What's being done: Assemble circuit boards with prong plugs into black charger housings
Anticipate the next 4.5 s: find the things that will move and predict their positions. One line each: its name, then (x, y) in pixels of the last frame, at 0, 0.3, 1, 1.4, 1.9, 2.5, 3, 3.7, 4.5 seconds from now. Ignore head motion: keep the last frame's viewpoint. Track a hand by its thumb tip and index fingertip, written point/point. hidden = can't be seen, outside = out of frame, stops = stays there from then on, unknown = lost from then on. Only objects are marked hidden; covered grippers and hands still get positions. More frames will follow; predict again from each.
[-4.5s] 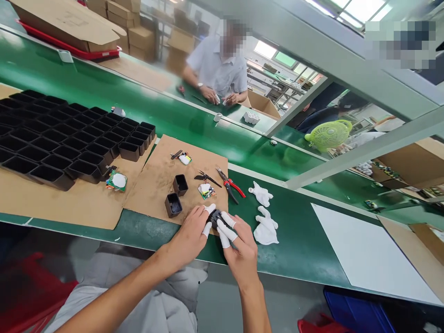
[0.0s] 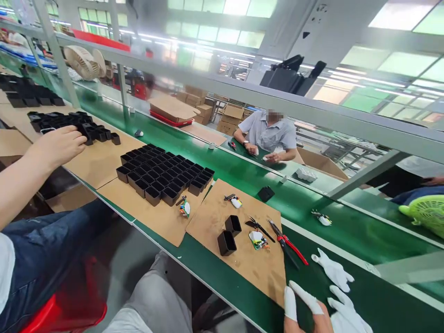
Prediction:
green circuit board with prong plug: (184, 207) (184, 207) (186, 220) (193, 238) (273, 264) (276, 229) (260, 231) (253, 232) (250, 232)
black charger housing: (227, 243) (227, 243) (227, 243) (225, 244) (223, 246) (245, 216) (245, 226) (241, 227) (240, 227)
left hand: (90, 140)/(85, 155) (102, 132)/(102, 135) (154, 252)/(174, 245) (193, 251)/(189, 242) (225, 262)/(219, 240) (244, 230)/(251, 208) (241, 241)/(254, 217) (238, 242)/(254, 219) (242, 245)/(252, 221)

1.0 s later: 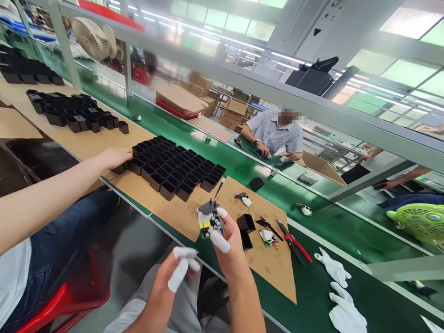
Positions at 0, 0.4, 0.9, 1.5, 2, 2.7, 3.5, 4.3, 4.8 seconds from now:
green circuit board with prong plug: (210, 220) (220, 239) (296, 265) (302, 228) (286, 228) (278, 229) (273, 229) (276, 230) (282, 231)
black charger housing: (245, 240) (243, 242) (239, 244) (267, 217) (266, 226) (262, 227) (260, 227) (260, 229) (263, 230)
left hand: (190, 255)/(208, 248) (221, 253)/(213, 242) (240, 259)/(235, 238) (262, 231)/(271, 211) (259, 241)/(274, 220) (255, 242)/(273, 221) (259, 245)/(271, 223) (262, 249)/(267, 223) (260, 246)/(272, 222)
right hand: (196, 227)/(202, 209) (212, 256)/(227, 229) (277, 261)/(291, 255) (297, 247)/(297, 225) (269, 248)/(283, 225) (260, 246)/(275, 223) (255, 244)/(272, 223) (259, 243)/(274, 225) (269, 251)/(278, 228)

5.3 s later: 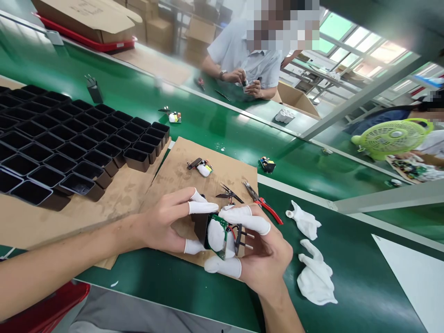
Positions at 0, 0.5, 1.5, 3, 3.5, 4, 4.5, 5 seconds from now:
green circuit board with prong plug: (222, 237) (215, 235) (212, 207) hidden hidden hidden hidden hidden
black charger housing: (202, 228) (204, 228) (202, 208) hidden hidden hidden (243, 257) (252, 284)
circuit board with yellow part and prong plug: (267, 165) (267, 165) (267, 165) (215, 134) (192, 172) (154, 235) (147, 242) (146, 242)
left hand: (209, 246)/(225, 208) (214, 259)/(218, 217) (211, 222)/(206, 189) (221, 136)/(219, 128) (163, 212)/(165, 189) (157, 240)/(160, 212) (155, 246)/(156, 222) (156, 249)/(155, 225)
right hand: (198, 260)/(222, 218) (188, 255)/(209, 210) (209, 228)/(227, 221) unknown

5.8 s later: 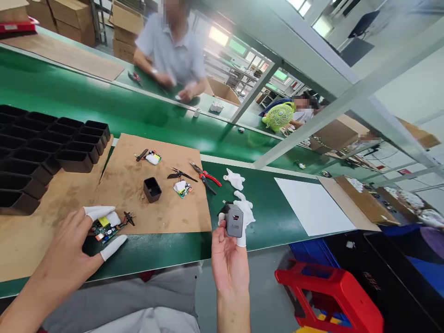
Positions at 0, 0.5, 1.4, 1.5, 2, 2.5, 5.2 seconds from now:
black charger housing: (234, 221) (199, 225) (197, 233) (197, 232) (197, 231) (197, 227) (201, 218)
left hand: (114, 232)/(112, 215) (114, 230)/(112, 210) (192, 239)/(196, 228) (191, 240)/(195, 229) (188, 242)/(194, 231) (184, 243)/(192, 229) (181, 224)/(181, 216)
right hand: (236, 222)/(231, 214) (202, 232)/(206, 226) (206, 235)/(200, 228) (206, 236)/(198, 227) (206, 235)/(199, 232) (205, 244)/(197, 229) (194, 227)/(214, 228)

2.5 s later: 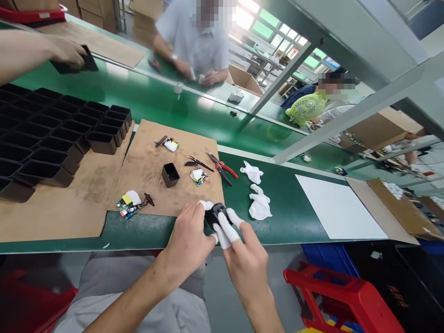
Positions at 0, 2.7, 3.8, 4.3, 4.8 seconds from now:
black charger housing: (215, 216) (224, 205) hidden hidden hidden
left hand: (201, 231)/(209, 218) (199, 212)/(198, 205) (207, 183)/(202, 172) unknown
right hand: (222, 234)/(216, 218) (216, 214)/(238, 217) unknown

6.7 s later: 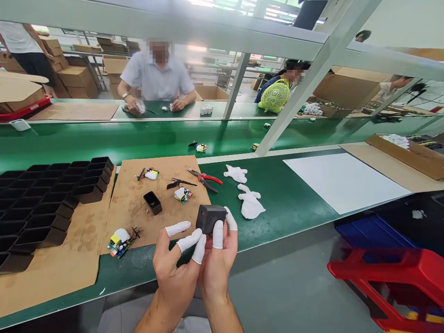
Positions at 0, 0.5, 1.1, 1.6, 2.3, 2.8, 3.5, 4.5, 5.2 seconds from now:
green circuit board with prong plug: hidden hidden hidden hidden hidden hidden (164, 234) (163, 213) (164, 210)
black charger housing: (210, 219) (223, 213) (209, 214) (194, 221) (189, 224) (192, 222) (174, 222) (164, 222) (173, 219)
left hand: (196, 237)/(199, 233) (131, 211)/(130, 213) (128, 175)/(130, 173) (138, 181)/(140, 177) (140, 187)/(141, 184) (141, 187)/(140, 184) (140, 223)/(140, 206) (156, 208)/(159, 206) (157, 209)/(152, 214)
right hand: (219, 220)/(225, 207) (226, 213)/(239, 202) (208, 215)/(218, 203) (192, 224)/(192, 216) (184, 226)/(189, 212) (187, 223)/(196, 204) (182, 241)/(169, 237) (161, 225)/(180, 191) (164, 222)/(180, 196)

